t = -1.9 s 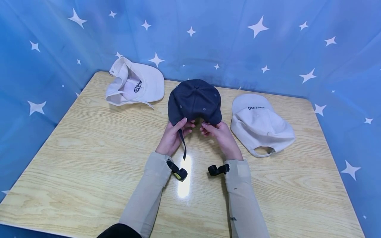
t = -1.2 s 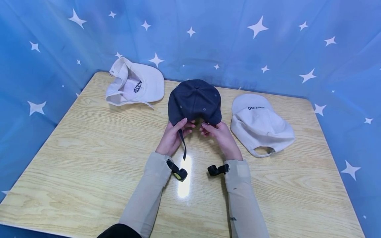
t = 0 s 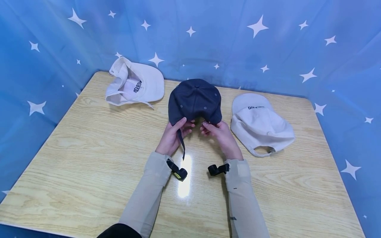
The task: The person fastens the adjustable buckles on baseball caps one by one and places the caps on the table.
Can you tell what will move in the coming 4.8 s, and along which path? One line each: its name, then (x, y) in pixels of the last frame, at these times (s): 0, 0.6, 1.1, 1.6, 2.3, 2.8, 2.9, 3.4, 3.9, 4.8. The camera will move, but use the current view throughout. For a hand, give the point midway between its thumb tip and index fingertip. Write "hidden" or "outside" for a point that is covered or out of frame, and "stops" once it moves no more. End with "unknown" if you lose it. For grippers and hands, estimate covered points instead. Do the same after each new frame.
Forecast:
left hand: (191, 117) (186, 115) (192, 119) (204, 131) (204, 132) (203, 131) (201, 130) (197, 126) stops
right hand: (208, 124) (212, 124) (217, 122) (214, 121) (214, 120) (216, 120) (218, 119) (215, 119) (211, 121) (210, 119)

